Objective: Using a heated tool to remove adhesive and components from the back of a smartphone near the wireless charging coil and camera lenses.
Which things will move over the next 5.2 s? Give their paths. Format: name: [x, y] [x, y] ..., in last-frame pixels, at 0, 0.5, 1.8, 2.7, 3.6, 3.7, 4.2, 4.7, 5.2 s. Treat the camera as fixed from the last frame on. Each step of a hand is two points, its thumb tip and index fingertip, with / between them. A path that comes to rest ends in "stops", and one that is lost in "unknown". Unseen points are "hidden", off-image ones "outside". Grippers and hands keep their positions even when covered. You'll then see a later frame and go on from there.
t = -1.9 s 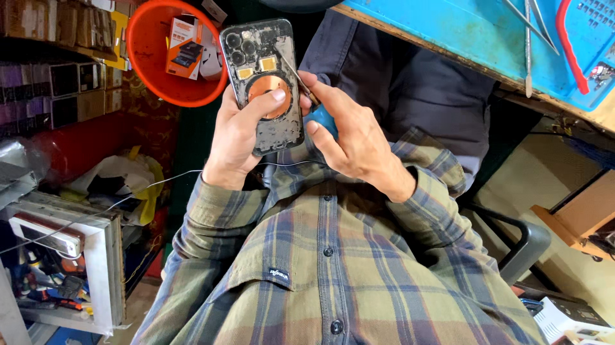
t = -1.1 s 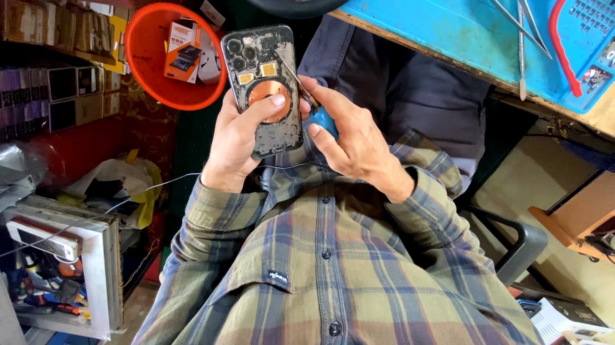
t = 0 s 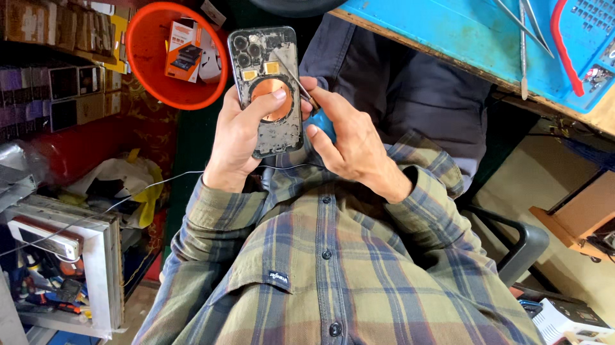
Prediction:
smartphone with exposed copper coil: [266, 91] [260, 91] [255, 87] [257, 88] [256, 88] [255, 88] [256, 87] [249, 83] [243, 82]
blue electric tool with metal tip: [320, 121] [322, 128] [326, 127] [325, 126] [326, 127] [327, 127] [325, 128] [327, 126] [315, 137]
left hand: [285, 89]/[293, 85] [280, 88]/[279, 78] [273, 87]/[287, 82] [273, 88]/[289, 86] [274, 89]/[288, 85] [275, 89]/[289, 87] [272, 87]/[288, 85] [267, 75]/[272, 67] [260, 74]/[260, 87]
right hand: [309, 125]/[300, 84] [313, 134]/[305, 101] [317, 133]/[311, 101] [316, 135]/[309, 102] [317, 134]/[311, 102] [317, 135]/[311, 103] [318, 137]/[311, 104] [319, 135]/[312, 102] [307, 144]/[304, 109]

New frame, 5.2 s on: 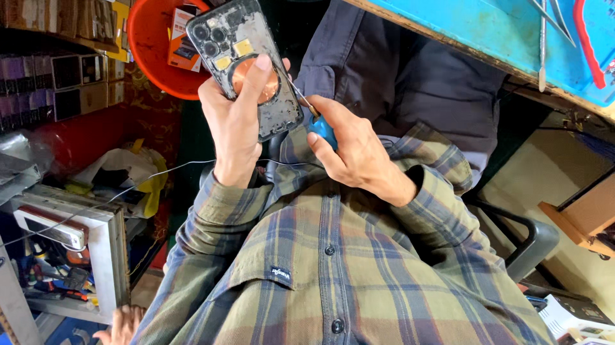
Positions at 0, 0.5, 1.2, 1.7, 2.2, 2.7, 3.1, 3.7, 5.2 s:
smartphone with exposed copper coil: [246, 70] [245, 70] [243, 70] [239, 68] [239, 68] [241, 68] [241, 69] [266, 66] [228, 58]
blue electric tool with metal tip: [321, 128] [316, 128] [314, 128] [311, 127] [311, 127] [310, 126] [310, 124] [334, 101] [322, 145]
left hand: [264, 61]/[264, 75] [262, 60]/[267, 63] [259, 61]/[265, 62] [256, 59]/[268, 69] [254, 60]/[261, 64] [258, 60]/[268, 61] [257, 61]/[269, 64] [253, 59]/[284, 47] [172, 72]/[230, 14]
right hand: [313, 136]/[310, 99] [306, 136]/[302, 97] [306, 135]/[302, 95] [303, 135]/[299, 91] [302, 135]/[297, 89] [300, 132]/[299, 89] [300, 131]/[299, 91] [308, 113]/[317, 82] [316, 149]/[311, 122]

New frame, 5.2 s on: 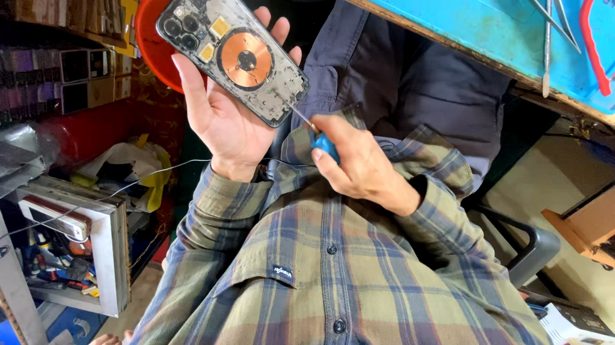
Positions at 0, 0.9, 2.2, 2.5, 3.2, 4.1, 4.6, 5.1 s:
smartphone with exposed copper coil: [233, 55] [221, 52] [337, 89] [323, 85] [237, 60] [234, 58] [394, 69] [446, 3]
blue electric tool with metal tip: [324, 145] [333, 145] [441, 64] [409, 49] [324, 164] [330, 162] [386, 174] [392, 152]
left hand: [176, 68]/[236, 11] [164, 71]/[223, 10] [260, 88]/[333, 54] [277, 83]/[345, 77] [226, 88]/[259, 30] [221, 74]/[270, 35] [392, 102]/[385, 55] [469, 20]/[431, 32]
right hand: [317, 149]/[313, 121] [325, 151]/[319, 124] [410, 62]/[431, 26] [396, 64]/[406, 7] [317, 171]/[311, 143] [331, 171]/[314, 139] [365, 198]/[372, 151] [386, 174]/[392, 124]

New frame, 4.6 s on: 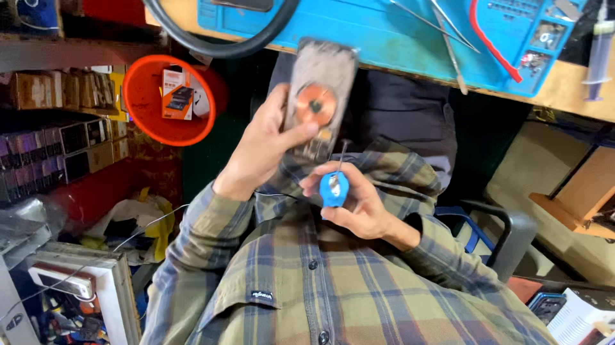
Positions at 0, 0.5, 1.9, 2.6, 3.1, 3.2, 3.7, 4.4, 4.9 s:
smartphone with exposed copper coil: [319, 99] [347, 41] stops
blue electric tool with metal tip: [334, 188] [335, 168] [277, 193] [286, 189] [292, 186] [295, 184] hidden hidden [304, 184]
metal tweezers: [444, 24] [444, 24] [363, 80] [316, 149] [313, 140] [316, 146] [310, 147] [305, 148] [305, 147]
left hand: [320, 126]/[307, 89] [360, 52]/[340, 64] [289, 146]/[311, 142] [296, 147]/[304, 168] [297, 148]/[316, 157] [301, 150]/[318, 154] [304, 145]/[306, 175] [304, 144]/[315, 158] [307, 143]/[313, 175]
right hand: [320, 213]/[318, 170] [332, 188]/[332, 144] [385, 105]/[375, 68] [321, 152]/[318, 151] [322, 140]/[312, 133] [323, 143]/[311, 137] [319, 147]/[311, 146] stops

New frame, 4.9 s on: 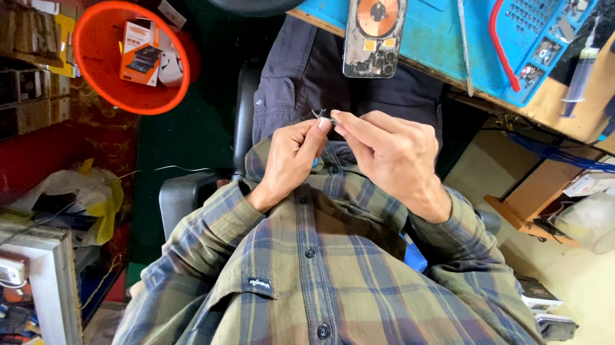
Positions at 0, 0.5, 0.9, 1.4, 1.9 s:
blue electric tool with metal tip: [314, 163] [300, 169] [309, 162] [320, 153] [331, 130]
metal tweezers: [332, 121] [364, 87] [151, 73] [439, 0] outside
left hand: [324, 119]/[324, 155] [317, 111]/[309, 157] [318, 123]/[319, 145] [326, 123]/[339, 126] [312, 69]/[349, 74]
right hand: [348, 124]/[338, 121] [366, 101]/[351, 102] [228, 109]/[117, 79] [411, 20]/[418, 4] [430, 66]/[423, 61]

